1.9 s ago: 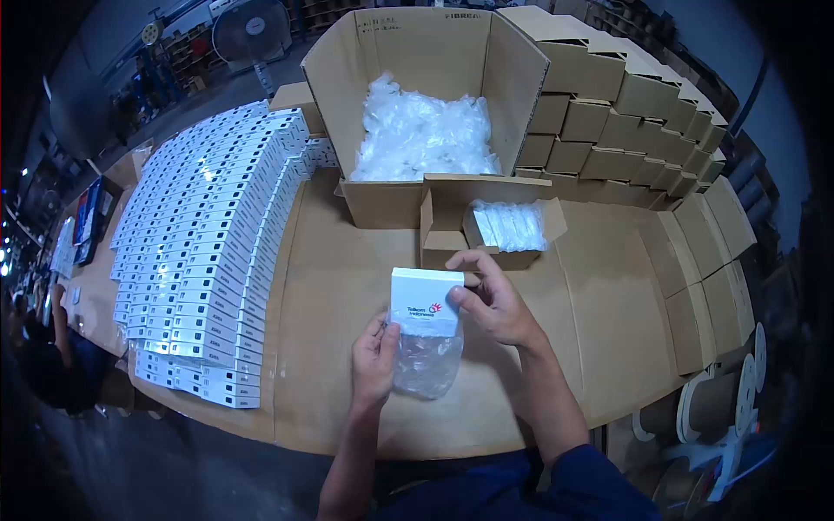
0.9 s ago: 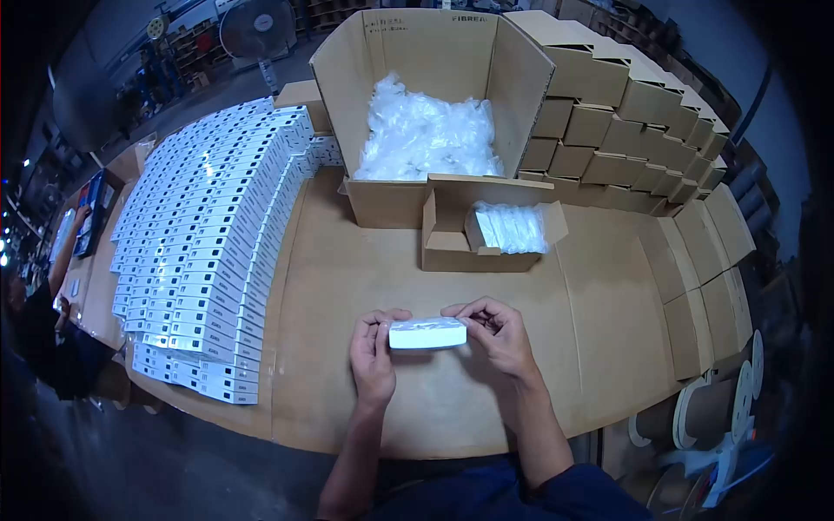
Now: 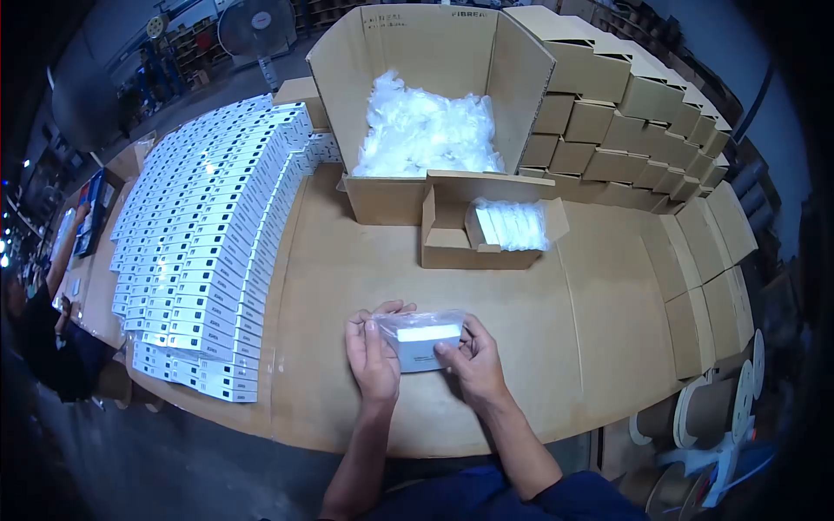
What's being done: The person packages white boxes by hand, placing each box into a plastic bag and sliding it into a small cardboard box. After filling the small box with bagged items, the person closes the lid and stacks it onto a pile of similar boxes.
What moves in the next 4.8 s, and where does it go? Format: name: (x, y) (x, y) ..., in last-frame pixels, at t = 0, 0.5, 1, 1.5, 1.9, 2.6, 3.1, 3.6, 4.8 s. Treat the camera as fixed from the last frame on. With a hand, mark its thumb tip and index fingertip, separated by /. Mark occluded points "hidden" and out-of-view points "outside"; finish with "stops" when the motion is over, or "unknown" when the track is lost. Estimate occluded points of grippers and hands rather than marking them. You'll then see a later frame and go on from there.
white box with red logo: (427, 349) (428, 345) (431, 341) (439, 342) (438, 333) (474, 212) (476, 224) stops
clear plastic bag: (422, 341) (425, 338) (427, 336) (435, 342) (434, 335) (472, 208) (476, 220) stops
left hand: (371, 322)/(373, 311) (401, 328)/(415, 326) (395, 323)/(408, 325) (422, 350)/(415, 310) (424, 348)/(429, 325) (413, 289)/(428, 248) (411, 278)/(426, 246) (346, 260)/(340, 233) (305, 189)/(302, 172)
right hand: (433, 348)/(442, 317) (450, 333)/(440, 335) (442, 360)/(433, 338) (446, 355)/(444, 334) (459, 347)/(457, 334) (485, 237)/(490, 232) (478, 235)/(482, 237) (435, 261)/(439, 226) (352, 239)/(352, 205)

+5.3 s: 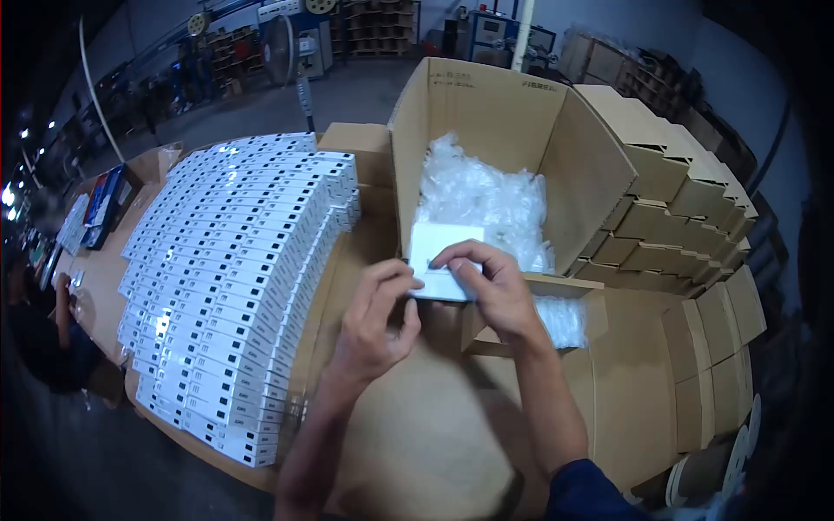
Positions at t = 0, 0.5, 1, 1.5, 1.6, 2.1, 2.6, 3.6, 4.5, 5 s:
white box with red logo: (444, 262) (519, 154) (505, 142) (584, 242) (589, 290) (556, 402) (537, 421) (515, 421) (550, 399) (495, 419)
clear plastic bag: hidden (451, 150) (488, 147) (519, 272) (521, 325) (499, 426) (500, 415) (461, 427) (462, 428) (469, 445)
left hand: (409, 300)/(416, 283) (439, 160)/(442, 160) (486, 123)/(478, 130) (492, 250)/(488, 214) (500, 308)/(493, 261) (447, 392)/(444, 372) (464, 441)/(480, 413) (437, 397)/(446, 395) (471, 450)/(460, 430) (474, 457)/(467, 433)
right hand: (451, 263)/(434, 263) (503, 165)/(505, 160) (493, 146)/(501, 158) (544, 276)/(563, 244) (543, 334)/(569, 294) (533, 427)/(534, 422) (515, 436)/(514, 429) (508, 431)/(501, 425) (562, 412)/(566, 383) (507, 422)/(533, 403)

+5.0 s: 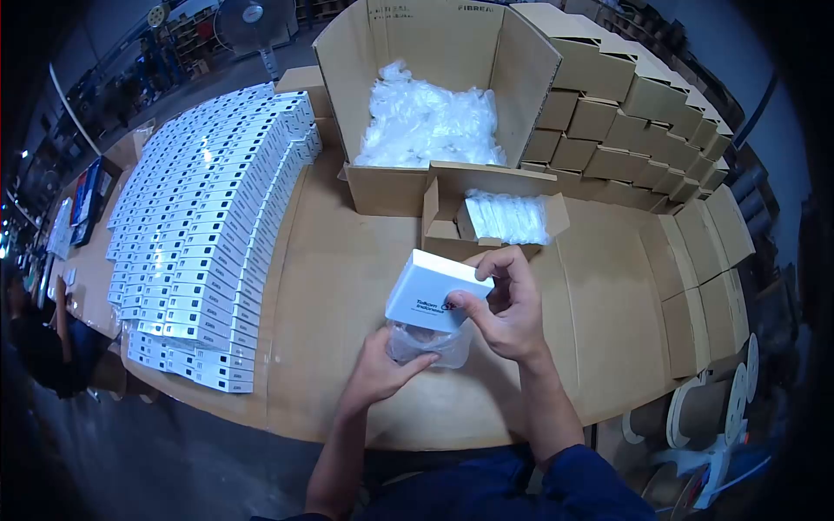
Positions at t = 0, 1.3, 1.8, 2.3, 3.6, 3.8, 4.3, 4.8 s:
white box with red logo: (437, 294) (424, 320) (426, 325) (432, 336) (440, 334) (440, 331) (482, 212) (470, 207)
clear plastic bag: (429, 344) (422, 337) (425, 325) (428, 333) (435, 336) (434, 332) (481, 207) (470, 202)
left hand: (434, 357)/(425, 331) (380, 322)/(405, 309) (384, 317)/(405, 310) (417, 330)/(425, 319) (424, 347)/(431, 327) (426, 343)/(432, 329) (411, 291)/(418, 244) (413, 276)/(429, 234)
right hand: (450, 297)/(476, 276) (461, 314)/(456, 314) (465, 307)/(460, 295) (437, 341)/(436, 328) (455, 339)/(457, 307) (459, 349)/(453, 331) (502, 242)/(512, 240) (470, 224)/(476, 217)

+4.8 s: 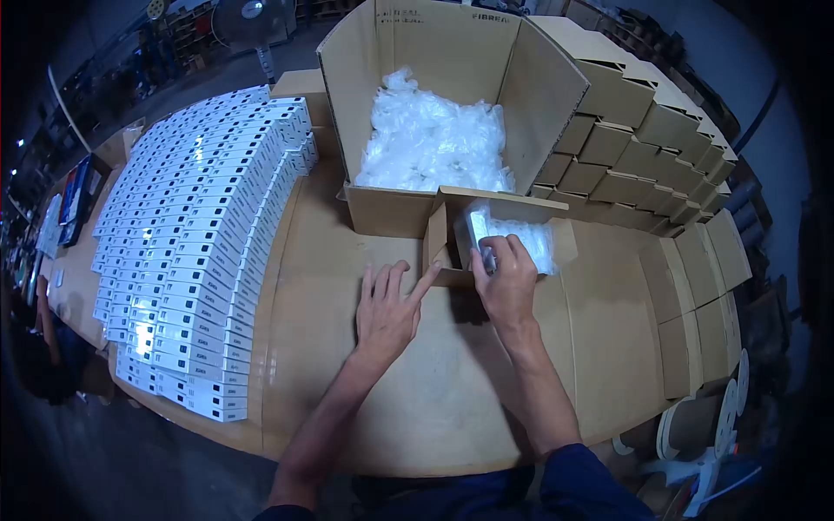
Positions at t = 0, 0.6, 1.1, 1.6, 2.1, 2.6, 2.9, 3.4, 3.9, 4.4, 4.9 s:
white box with red logo: hidden hidden (162, 383) (175, 392) (200, 415) (380, 297) (477, 135) (457, 93) (474, 133) (461, 349) (481, 363)
clear plastic bag: hidden hidden hidden hidden hidden hidden hidden (420, 122) (450, 168) (456, 368) (432, 387)
left hand: (415, 305)/(434, 264) (410, 318)/(425, 272) (192, 406)/(163, 381) (183, 404)/(171, 380) (214, 440)/(204, 435) (361, 349)/(365, 323) (410, 148)/(410, 134) (422, 105)/(421, 104) (428, 130)/(429, 131) (419, 380)/(439, 373) (403, 364)/(403, 365)
right hand: (478, 255)/(486, 248) (470, 270)/(478, 250) (252, 391)/(204, 356) (223, 380)/(172, 348) (239, 393)/(197, 340) (391, 312)/(373, 289) (475, 157)/(464, 145) (448, 133)/(446, 107) (471, 143)/(469, 157) (479, 335)/(455, 361) (463, 387)/(463, 382)

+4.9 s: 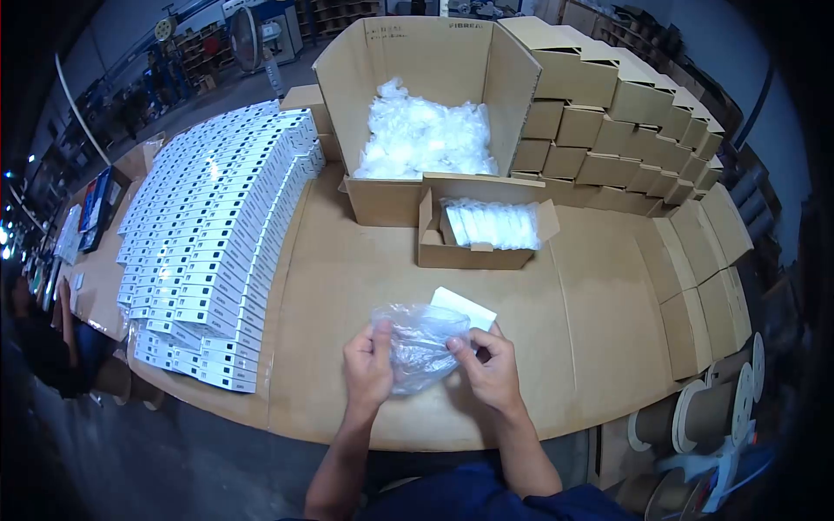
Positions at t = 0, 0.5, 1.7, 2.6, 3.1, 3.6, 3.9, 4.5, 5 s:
white box with red logo: (461, 320) (466, 319) (482, 312) (448, 287) (424, 297) (417, 308) (404, 315) (413, 325) (431, 316)
clear plastic bag: (420, 346) (434, 335) (432, 334) (434, 347) (428, 349) (424, 360) (415, 354) (415, 325) (427, 318)
left hand: (393, 325)/(393, 327) (441, 337)/(440, 316) (445, 357)/(423, 320) (440, 365)/(417, 330) (436, 363)/(414, 329) (402, 343)/(402, 318) (372, 332)/(390, 316) (371, 320)/(388, 294) (405, 326)/(390, 289)
right hand: (446, 344)/(449, 343) (447, 346)/(454, 337) (476, 332)/(473, 326) (463, 306)/(472, 260) (454, 305)/(430, 299) (453, 300)/(418, 293) (446, 319)/(441, 289) (448, 316)/(448, 306) (436, 333)/(439, 310)

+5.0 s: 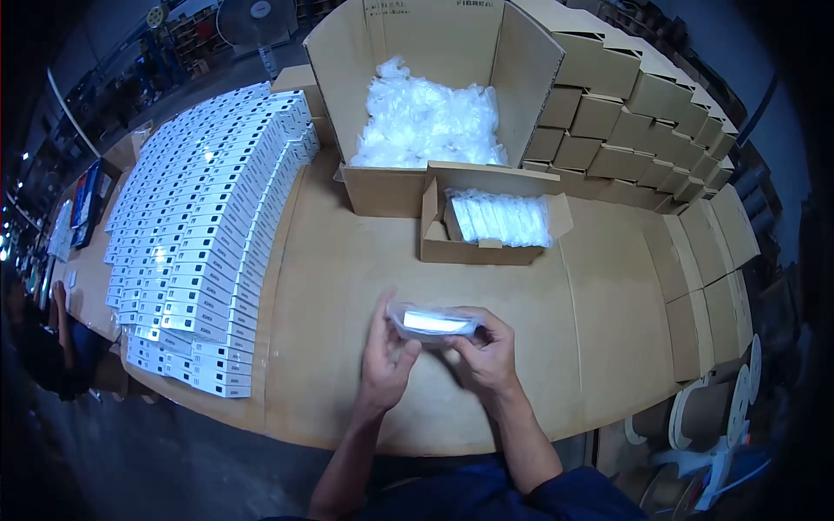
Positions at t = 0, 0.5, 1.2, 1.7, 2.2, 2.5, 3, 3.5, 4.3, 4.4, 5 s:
white box with red logo: (437, 323) (430, 331) (440, 335) (436, 320) (472, 212) (456, 205) (455, 214) (449, 226) stops
clear plastic bag: (433, 324) (429, 329) (436, 335) (432, 320) (469, 209) (455, 201) (454, 210) (450, 222) stops
white box with red logo: hidden hidden hidden hidden hidden hidden hidden hidden (175, 334) (174, 337) (206, 368)
left hand: (409, 334)/(391, 292) (397, 319)/(414, 322) (421, 343)/(408, 295) (423, 331)/(426, 310) (418, 284)/(429, 238) (416, 284)/(426, 238) (409, 281)/(422, 239) (403, 309)/(404, 261) (191, 358)/(175, 332) (185, 359)/(175, 332) (216, 398)/(207, 386)
right hand: (442, 340)/(444, 315) (462, 320)/(454, 302) (451, 347)/(444, 321) (459, 336)/(456, 325) (488, 234)/(498, 231) (464, 225)/(473, 218) (451, 228)/(459, 226) (441, 260)/(460, 219) (226, 333)/(179, 302) (223, 334)/(178, 302) (233, 341)/(201, 288)

